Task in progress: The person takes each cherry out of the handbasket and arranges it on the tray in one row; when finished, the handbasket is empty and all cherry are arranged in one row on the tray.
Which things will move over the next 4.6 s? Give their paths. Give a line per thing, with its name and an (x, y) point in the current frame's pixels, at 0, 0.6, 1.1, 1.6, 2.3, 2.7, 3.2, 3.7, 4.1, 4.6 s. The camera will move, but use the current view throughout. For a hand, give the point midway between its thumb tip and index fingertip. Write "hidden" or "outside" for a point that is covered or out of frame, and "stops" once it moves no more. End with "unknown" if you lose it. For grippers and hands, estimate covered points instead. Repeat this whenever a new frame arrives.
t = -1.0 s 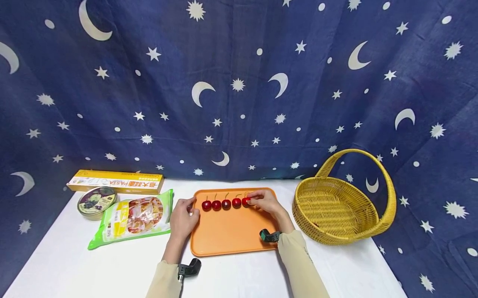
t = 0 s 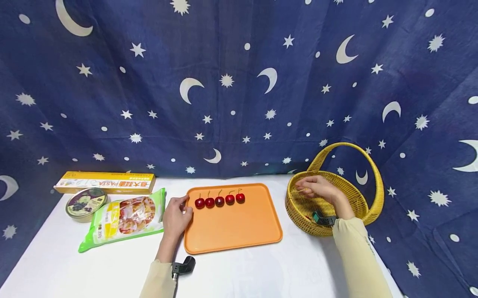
red cherry with stem: hidden hidden hidden hidden (301, 200) (301, 195) (300, 189) (296, 185) (288, 181) (285, 181)
right hand: (300, 186) (304, 209) (305, 216) (306, 217) (302, 201) (303, 195) (302, 188) (297, 183) (291, 180) (287, 180)

